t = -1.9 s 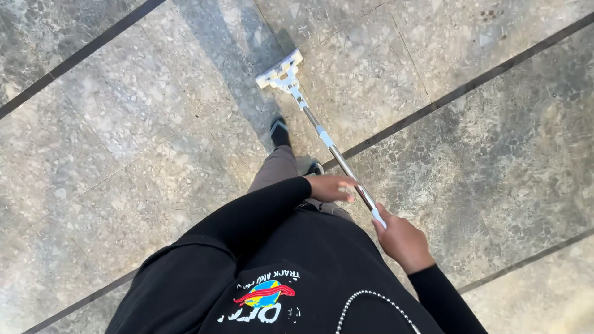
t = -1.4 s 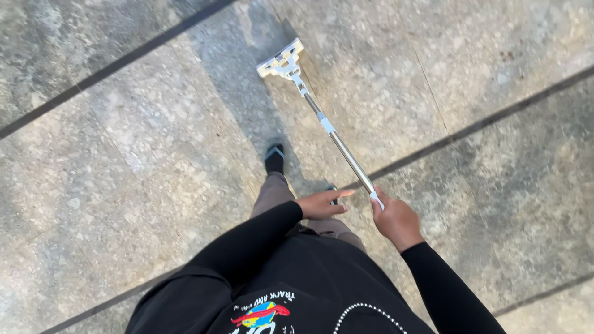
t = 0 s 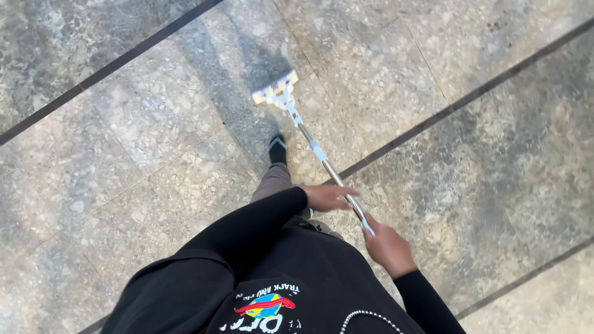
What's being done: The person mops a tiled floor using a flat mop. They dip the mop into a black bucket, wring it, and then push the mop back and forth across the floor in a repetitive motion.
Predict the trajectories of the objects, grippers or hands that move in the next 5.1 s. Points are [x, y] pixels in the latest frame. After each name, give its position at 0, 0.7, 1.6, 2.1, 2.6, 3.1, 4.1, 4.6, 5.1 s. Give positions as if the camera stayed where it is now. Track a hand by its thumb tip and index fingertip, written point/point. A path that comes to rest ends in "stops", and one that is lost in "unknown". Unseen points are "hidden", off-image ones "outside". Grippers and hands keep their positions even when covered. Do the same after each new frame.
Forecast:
flat mop with metal handle and white head: [319, 152] [246, 73] [229, 117] [254, 210] [179, 108] [135, 48] [211, 234] [185, 243] [203, 241]
left hand: [349, 205]/[358, 191] [262, 174]/[273, 164] [228, 180]/[235, 167] [270, 258]/[283, 245] [197, 220]/[210, 207] [123, 177]/[133, 163] [166, 293]/[175, 271] [151, 302]/[160, 280] [168, 297]/[178, 276]
right hand: [364, 226]/[364, 208] [284, 140]/[289, 128] [265, 186]/[272, 172] [292, 293]/[298, 275] [215, 171]/[223, 159] [180, 108]/[188, 97] [259, 296]/[250, 296] [235, 317]/[237, 292] [248, 326]/[256, 303]

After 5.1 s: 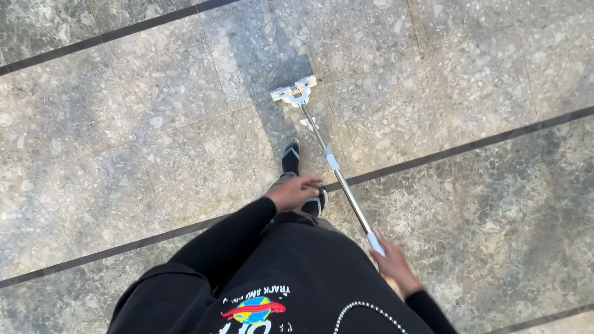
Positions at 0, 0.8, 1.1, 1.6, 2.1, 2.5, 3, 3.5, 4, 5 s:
flat mop with metal handle and white head: [332, 161] outside [256, 9] [276, 152] [251, 129] [197, 15] [184, 27] [194, 172] [176, 159] [133, 79]
left hand: [316, 192]/[321, 179] [233, 90]/[240, 83] [235, 85]/[243, 79] [281, 188]/[293, 179] [278, 211]/[292, 198] [195, 137]/[203, 122] [163, 118]/[174, 109] [184, 206]/[198, 193] [155, 207]/[169, 196] [82, 155]/[96, 147]
right hand: [368, 249]/[373, 232] [276, 38]/[280, 27] [284, 80]/[290, 69] [302, 237]/[308, 219] [277, 208]/[280, 200] [222, 80]/[229, 72] [211, 95]/[220, 84] [208, 255]/[219, 238] [190, 239]/[202, 224] [154, 150]/[164, 138]

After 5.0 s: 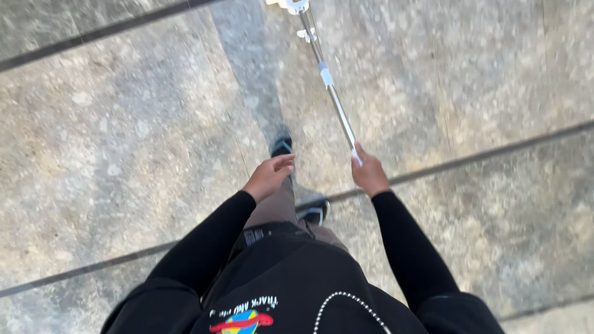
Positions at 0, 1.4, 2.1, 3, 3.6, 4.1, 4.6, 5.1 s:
flat mop with metal handle and white head: [327, 76] [256, 24] [278, 194] [196, 94] [183, 102] [202, 246] [174, 201] [96, 73]
left hand: [290, 168]/[293, 156] [258, 163]/[262, 145] [268, 232]/[273, 216] [186, 233]/[199, 218] [147, 206]/[160, 189] [198, 292]/[212, 277] [163, 275]/[179, 259] [68, 218]/[84, 205]
right hand: [353, 159]/[357, 143] [283, 102]/[287, 88] [302, 283]/[307, 262] [223, 167]/[230, 152] [215, 176]/[224, 159] outside/[230, 313] [193, 284]/[202, 266] [131, 145]/[143, 131]

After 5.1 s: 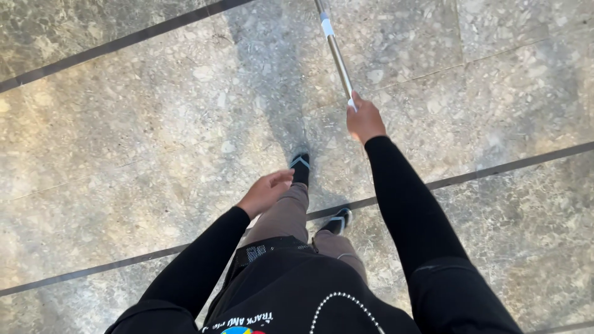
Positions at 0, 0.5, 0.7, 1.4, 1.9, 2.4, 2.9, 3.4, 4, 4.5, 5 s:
flat mop with metal handle and white head: [328, 27] [337, 136] [346, 206] [307, 155] [243, 52] [269, 196] [273, 260] [208, 161] [185, 105] [199, 248] [200, 296]
left hand: [288, 184]/[293, 171] [316, 226]/[321, 211] [337, 255]/[342, 241] [283, 254]/[291, 240] [196, 196]/[205, 184] [267, 269]/[278, 252] outside [230, 247]/[239, 226] [155, 216]/[166, 195] outside/[230, 316] outside
right hand: [348, 108]/[355, 93] [361, 218]/[366, 198] [371, 291]/[375, 270] [334, 231]/[339, 215] [271, 125]/[280, 111] [290, 276]/[298, 257] outside/[293, 333] [236, 231]/[242, 214] [209, 173]/[215, 160] [223, 320]/[229, 311] outside

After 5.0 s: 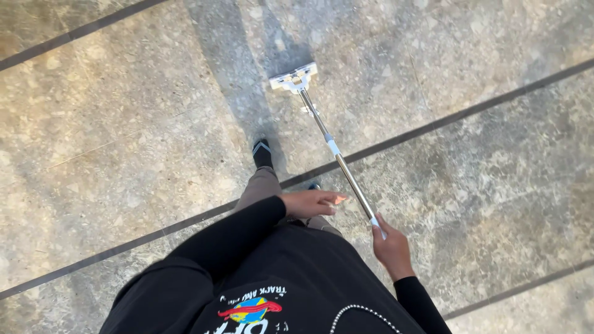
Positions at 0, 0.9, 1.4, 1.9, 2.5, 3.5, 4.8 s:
flat mop with metal handle and white head: [333, 148] outside [253, 105] [250, 136] outside [208, 170] [138, 57]
left hand: [334, 213]/[345, 197] [203, 90]/[209, 78] [265, 173]/[280, 158] [268, 218]/[284, 203] [157, 128]/[168, 115] [205, 220]/[219, 204] [100, 152]/[113, 137]
right hand: [373, 226]/[377, 212] [258, 30]/[263, 23] [283, 177]/[287, 167] [277, 211]/[281, 203] [209, 48]/[218, 48] [233, 251]/[241, 233] [171, 123]/[179, 111]

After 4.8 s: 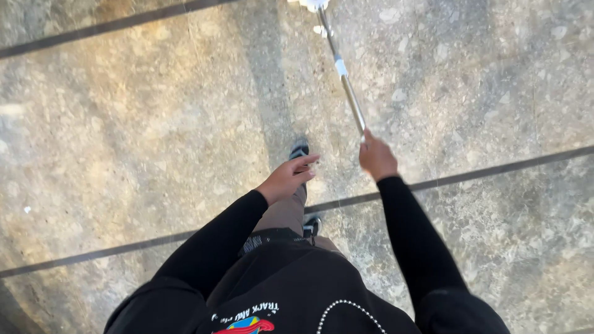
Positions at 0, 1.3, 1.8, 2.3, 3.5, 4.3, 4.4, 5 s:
flat mop with metal handle and white head: [341, 68] [281, 43] [272, 102] [273, 231] [198, 88] [213, 227] [202, 199] [131, 50]
left hand: [313, 175]/[319, 158] [265, 187]/[269, 165] [241, 193]/[246, 174] [285, 306]/[302, 290] [168, 200]/[180, 185] [214, 299]/[230, 280] [205, 284]/[220, 266] [99, 197]/[115, 182]
right hand: [363, 144]/[366, 130] [299, 115]/[304, 114] [291, 182]/[299, 168] [292, 324]/[298, 302] [224, 162]/[232, 145] [235, 311]/[243, 291] [227, 284]/[235, 266] [161, 120]/[168, 106]

